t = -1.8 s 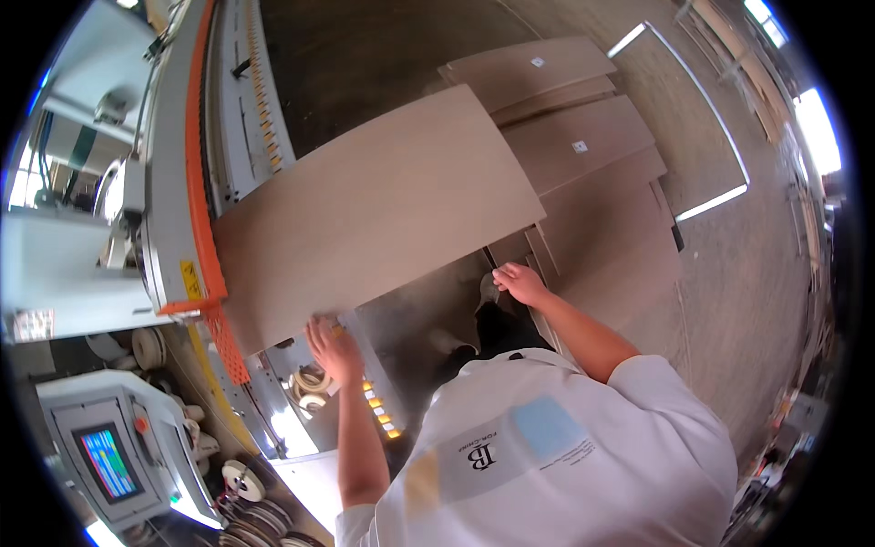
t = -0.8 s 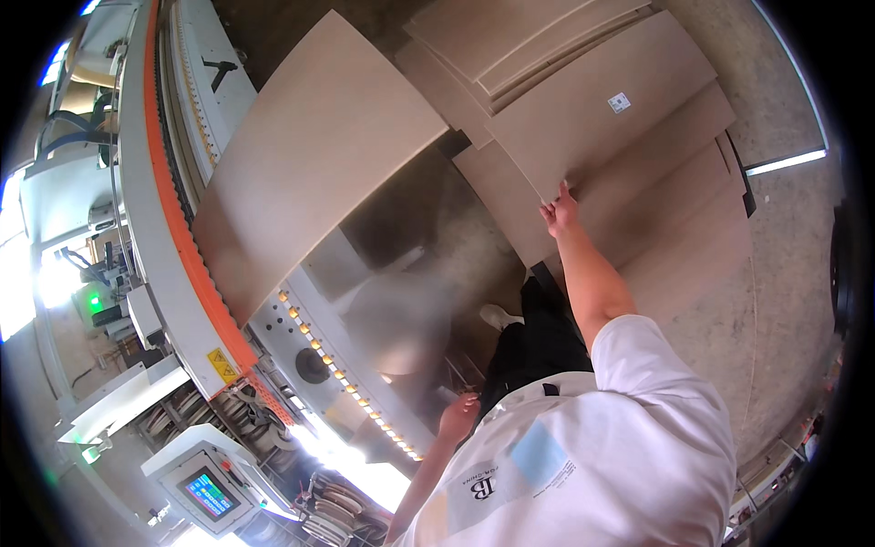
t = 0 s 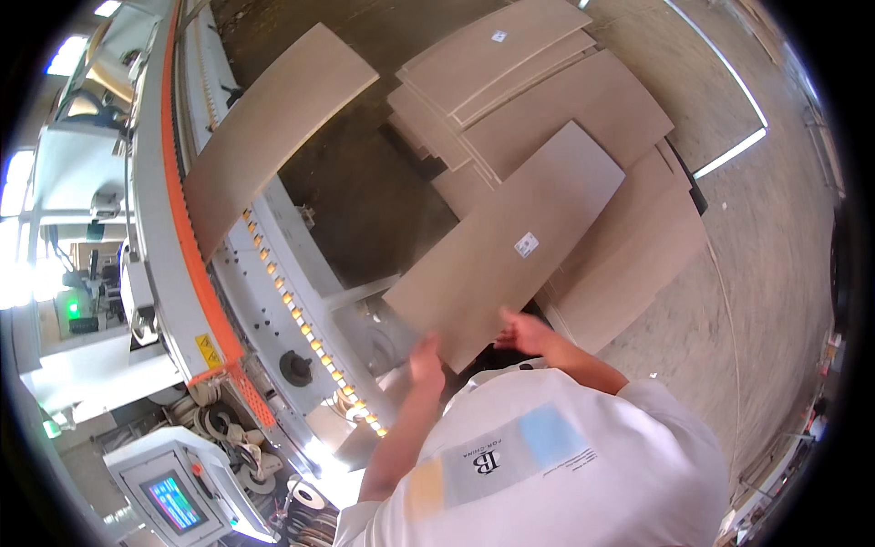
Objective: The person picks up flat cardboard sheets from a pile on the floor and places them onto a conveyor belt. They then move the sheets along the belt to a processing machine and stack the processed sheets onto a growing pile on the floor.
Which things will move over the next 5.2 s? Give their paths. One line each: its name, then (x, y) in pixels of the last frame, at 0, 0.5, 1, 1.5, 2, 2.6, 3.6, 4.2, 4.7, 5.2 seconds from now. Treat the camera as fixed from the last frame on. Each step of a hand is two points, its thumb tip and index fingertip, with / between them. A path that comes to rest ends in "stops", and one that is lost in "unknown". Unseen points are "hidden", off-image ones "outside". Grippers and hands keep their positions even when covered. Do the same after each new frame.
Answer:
narrow brown board with white label: (509, 246) (421, 344) (379, 397) (335, 444) (327, 438) (299, 364) (148, 214) stops
wide brown board: (567, 112) (567, 112) (567, 112) (567, 112) (567, 112) (567, 112) (567, 112) (569, 164) (576, 196) (542, 209)
left hand: (434, 339)/(436, 336) (347, 408)/(363, 404) (324, 424)/(325, 424) (356, 437)/(339, 449) (361, 428)/(351, 433) (319, 377)/(309, 383) (337, 356)/(319, 364) (331, 361)/(313, 372) (328, 359)/(312, 368) (440, 322)/(432, 313)
right hand: (505, 310)/(495, 318) (536, 266)/(531, 273) (579, 242)/(573, 247) (538, 316)/(539, 318) (529, 317)/(543, 322) (467, 262)/(483, 265) (544, 238)/(561, 225) (567, 265)/(575, 239) (599, 280)/(590, 294) (542, 305)/(521, 315)

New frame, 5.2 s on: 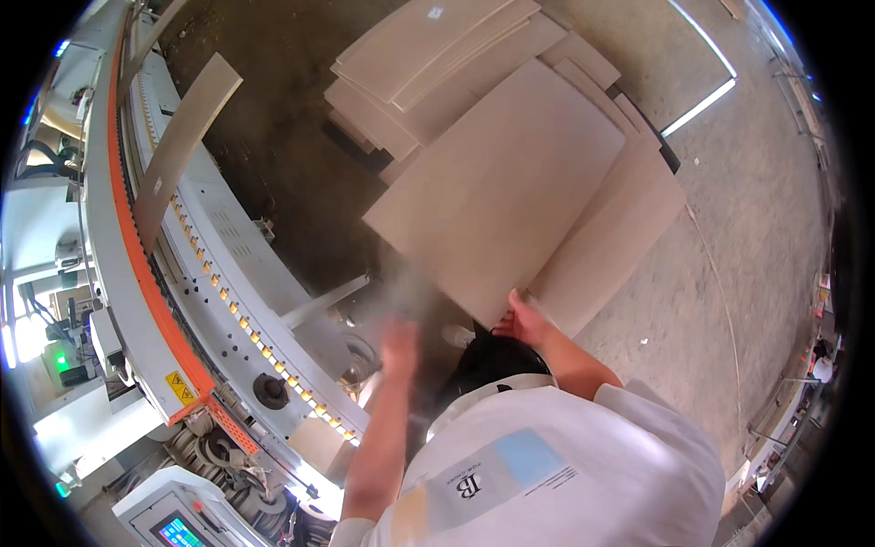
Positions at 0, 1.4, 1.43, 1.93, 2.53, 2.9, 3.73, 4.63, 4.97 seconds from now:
wide brown board: (499, 189) (361, 391) (356, 395) (333, 457) (358, 393) (357, 400) (354, 427) stops
metal air blow gun with hose: (290, 532) (290, 532) (290, 532) (290, 532) (292, 529) outside (391, 442) (450, 504) (461, 514)
left hand: (405, 326)/(396, 316) (316, 453)/(330, 450) (317, 455)/(328, 452) (327, 486)/(319, 489) (293, 518)/(294, 520) outside (403, 443)/(409, 441) (461, 508)/(453, 505) (474, 515)/(464, 514)
right hand: (513, 292)/(493, 304) (562, 250)/(556, 252) (559, 255)/(553, 255) (513, 315)/(514, 308) (517, 322)/(523, 317) (514, 329)/(518, 321) (508, 332)/(504, 334) stops

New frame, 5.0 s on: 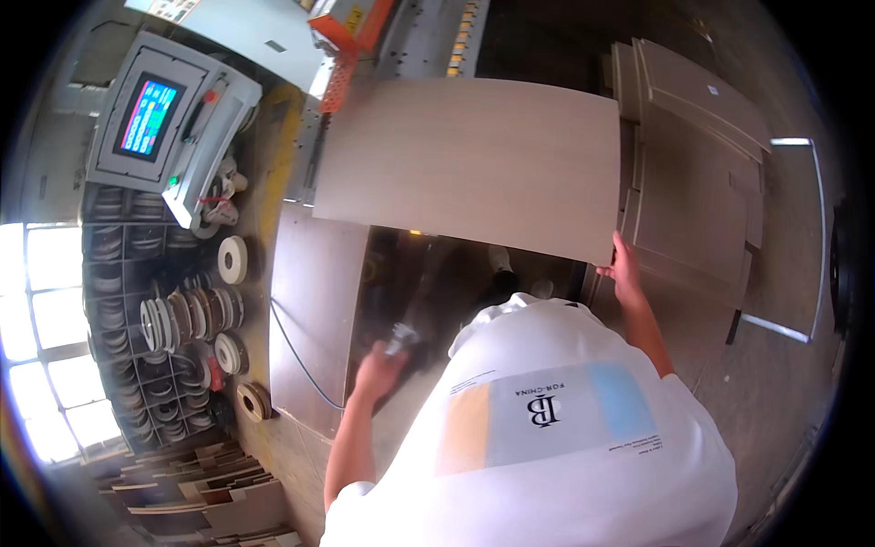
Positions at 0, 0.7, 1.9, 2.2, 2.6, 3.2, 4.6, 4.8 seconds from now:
wide brown board: (472, 161) (470, 162) (453, 155) (455, 123) (488, 83) outside stops
metal air blow gun with hose: (401, 338) (346, 294) (378, 217) (384, 183) (426, 152) (556, 237) (395, 252) (263, 221)
left hand: (403, 355)/(389, 348) (355, 293)/(356, 302) (407, 227)/(402, 217) (410, 193)/(407, 184) (440, 174)/(439, 176) (540, 249)/(520, 243) (393, 267)/(388, 250) (283, 223)/(281, 218)
right hand: (618, 232)/(603, 239) (612, 226)/(596, 241) (571, 246)/(580, 249) (577, 207)/(584, 212) (590, 172)/(588, 179) (590, 354)/(587, 357) (625, 227)/(616, 232) (573, 240)/(571, 248)

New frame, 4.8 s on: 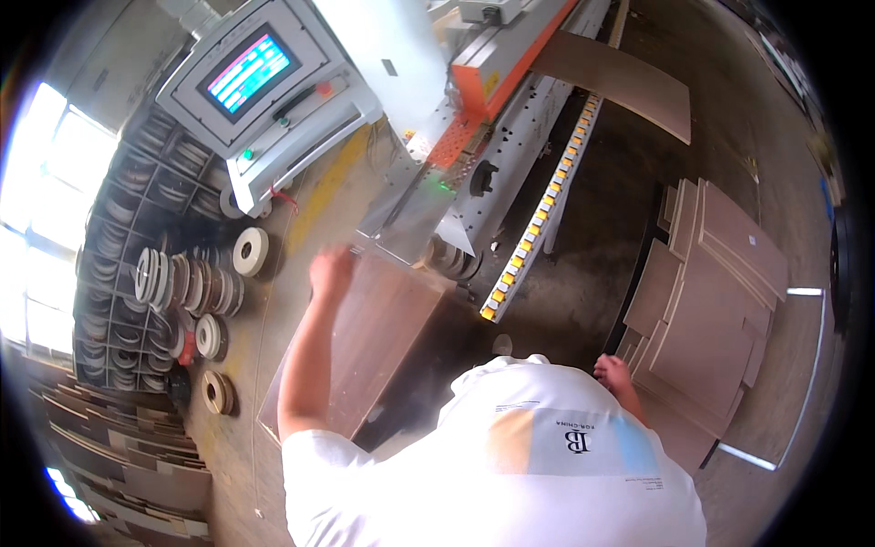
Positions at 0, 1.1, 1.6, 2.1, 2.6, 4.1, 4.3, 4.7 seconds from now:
metal air blow gun with hose: (342, 249) (281, 217) stops
short wide brown board: (704, 349) (704, 349) (704, 349) (714, 344) (700, 361) (577, 274) (548, 259) (512, 237)
left hand: (355, 257)/(354, 251) (439, 223)/(439, 220) (555, 361)/(558, 355) (522, 369)/(518, 366) (574, 349)/(570, 348) (464, 253)/(457, 266) (439, 248)/(427, 237) (453, 290)/(442, 278)
right hand: (604, 356)/(600, 362) (604, 394)/(597, 399) (631, 385)/(621, 394) (651, 374)/(632, 407) (637, 405)/(622, 403) (634, 368)/(629, 368) (608, 359)/(608, 358) (574, 338)/(577, 336)

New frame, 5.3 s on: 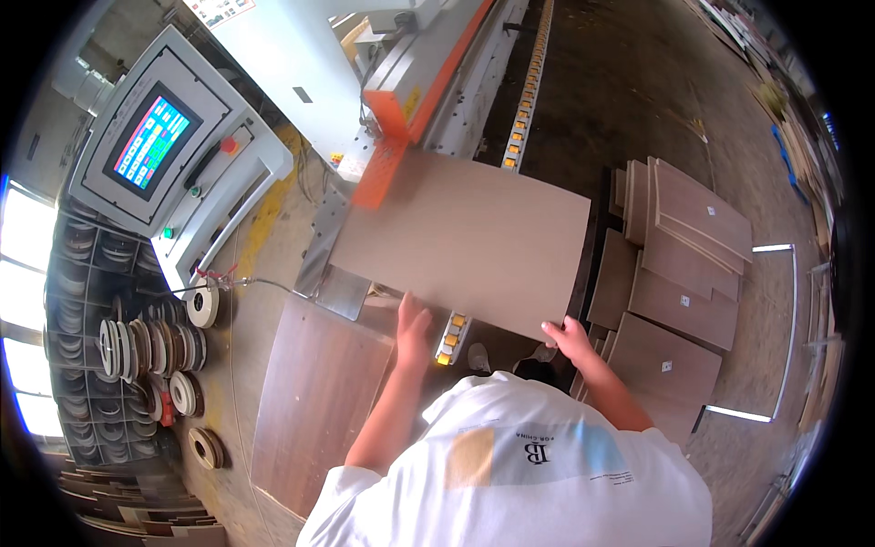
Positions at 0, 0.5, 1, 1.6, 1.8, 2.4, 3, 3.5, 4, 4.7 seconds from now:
short wide brown board: (465, 239) (562, 55) stops
narrow brown board with white label: (660, 376) (660, 376) (660, 376) (664, 361) (671, 362) (655, 350) (571, 333) (536, 320) (490, 290) (476, 273)
left hand: (424, 313)/(410, 293) (460, 281)/(462, 276) (449, 282)/(450, 281) (450, 283)/(445, 280) (448, 284)/(444, 282) (564, 335)/(553, 337) (461, 313)/(461, 314) (401, 281)/(399, 293) (410, 305)/(397, 284) (429, 306)/(409, 289)
right hand: (544, 324)/(547, 323) (557, 305)/(551, 310) (579, 395)/(570, 400) (605, 377)/(590, 377) (607, 384)/(594, 382) (570, 371)/(555, 367) (590, 370)/(580, 369) (637, 379)/(626, 378) (610, 362)/(601, 363) (593, 349)/(588, 355)

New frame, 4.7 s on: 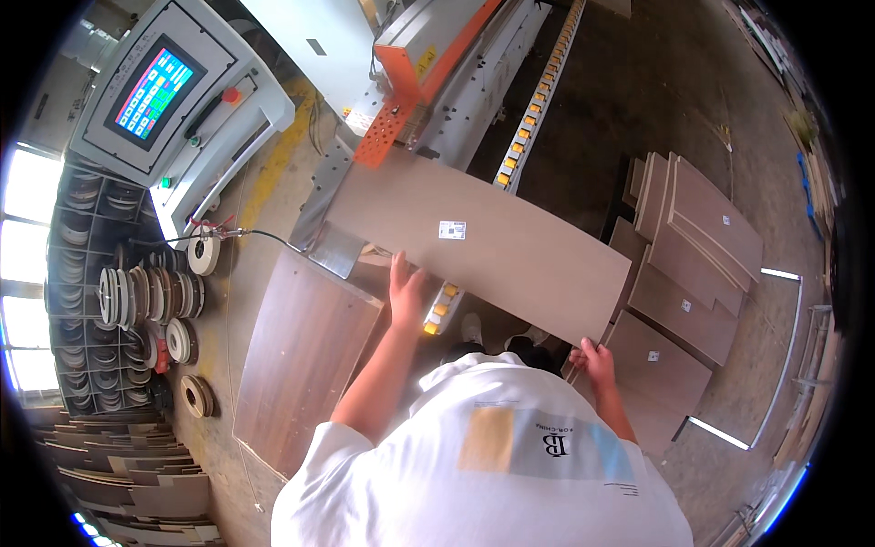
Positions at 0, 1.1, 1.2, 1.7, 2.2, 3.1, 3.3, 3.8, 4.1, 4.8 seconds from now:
narrow brown board with white label: (476, 243) (607, 20) stops
narrow brown board with white label: (651, 366) (651, 366) (651, 366) (648, 359) (646, 359) (627, 357) (632, 359) (596, 340) (562, 322) (522, 289)
left hand: (422, 272)/(404, 252) (479, 226)/(458, 205) (475, 226)/(453, 205) (472, 222)/(452, 201) (474, 221)/(455, 203) (472, 220)/(464, 190) (524, 292)/(528, 270) (510, 303)/(500, 305) (464, 280)/(464, 286) (395, 240)/(383, 229)
right hand: (586, 339)/(580, 344) (581, 309)/(574, 313) (579, 342)/(580, 346) (585, 362)/(608, 368) (593, 370)/(589, 379) (572, 361)/(553, 351) (569, 367)/(548, 358) (581, 379)/(569, 371) (572, 366)/(563, 362) (621, 372)/(615, 373)

